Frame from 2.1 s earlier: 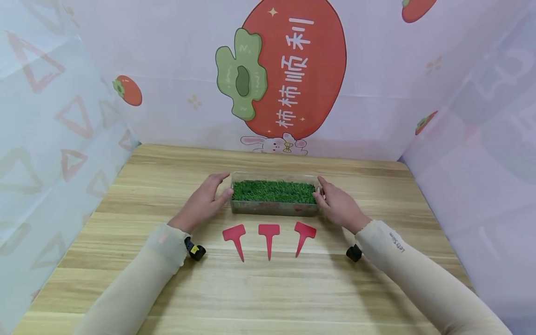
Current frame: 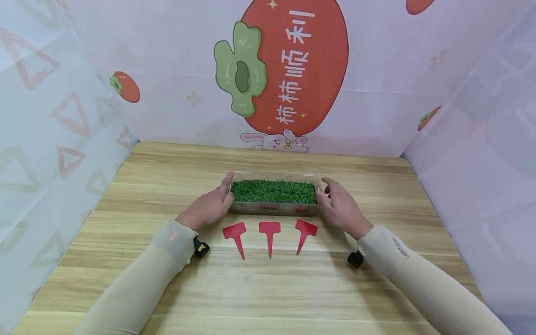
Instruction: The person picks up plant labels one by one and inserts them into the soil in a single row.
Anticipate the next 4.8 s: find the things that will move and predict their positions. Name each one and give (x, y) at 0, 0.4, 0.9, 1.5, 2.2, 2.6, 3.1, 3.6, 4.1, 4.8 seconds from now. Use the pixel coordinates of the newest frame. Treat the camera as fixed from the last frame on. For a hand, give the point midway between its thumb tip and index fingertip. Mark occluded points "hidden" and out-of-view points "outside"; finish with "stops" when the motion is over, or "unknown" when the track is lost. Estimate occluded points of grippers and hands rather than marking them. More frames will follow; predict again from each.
red T-shaped plant label: (305, 231) (305, 231) (303, 231) (303, 232) (306, 183) (302, 185) stops
right hand: (316, 185) (309, 221) (295, 239) (301, 226) (306, 179) (301, 180) (299, 183) (297, 185) (297, 184) (263, 241)

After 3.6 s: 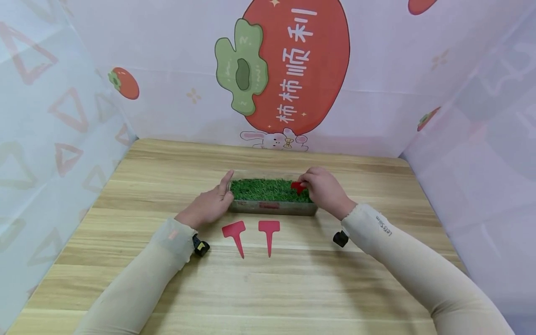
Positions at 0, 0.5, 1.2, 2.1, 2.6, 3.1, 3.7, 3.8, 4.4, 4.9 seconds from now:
red T-shaped plant label: (269, 231) (269, 231) (269, 231) (268, 232) (270, 236) (273, 238) (275, 238) (276, 237) (277, 201) (275, 180)
right hand: (297, 184) (298, 183) (263, 240) (258, 246) (260, 248) (263, 246) (265, 239) (267, 236) (271, 199) (269, 178)

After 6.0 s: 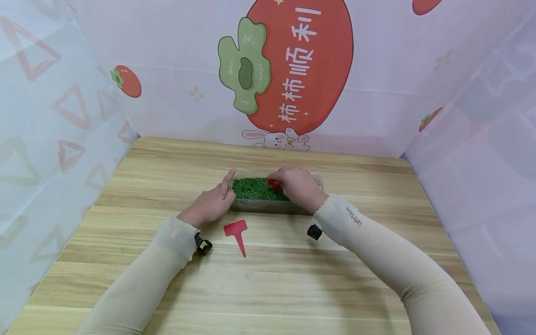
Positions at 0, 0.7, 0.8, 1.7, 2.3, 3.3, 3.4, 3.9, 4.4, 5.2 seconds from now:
red T-shaped plant label: (237, 232) (237, 232) (237, 232) (237, 235) (241, 234) (251, 229) (252, 224) (252, 184) (251, 177) (249, 182)
right hand: (270, 182) (255, 194) (248, 211) (225, 245) (231, 249) (244, 223) (244, 218) (245, 179) (245, 175) (241, 178)

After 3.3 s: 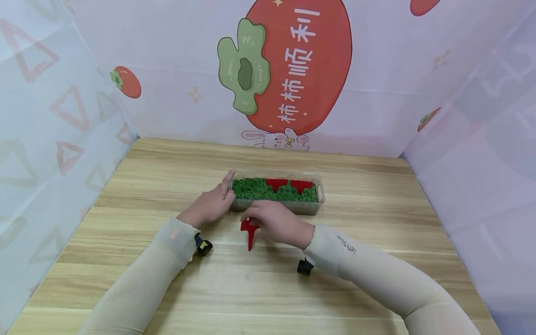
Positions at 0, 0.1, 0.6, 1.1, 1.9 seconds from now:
red T-shaped plant label: (250, 229) (251, 223) (251, 184) (251, 177) (249, 182)
right hand: (244, 223) (244, 218) (245, 179) (244, 175) (241, 178)

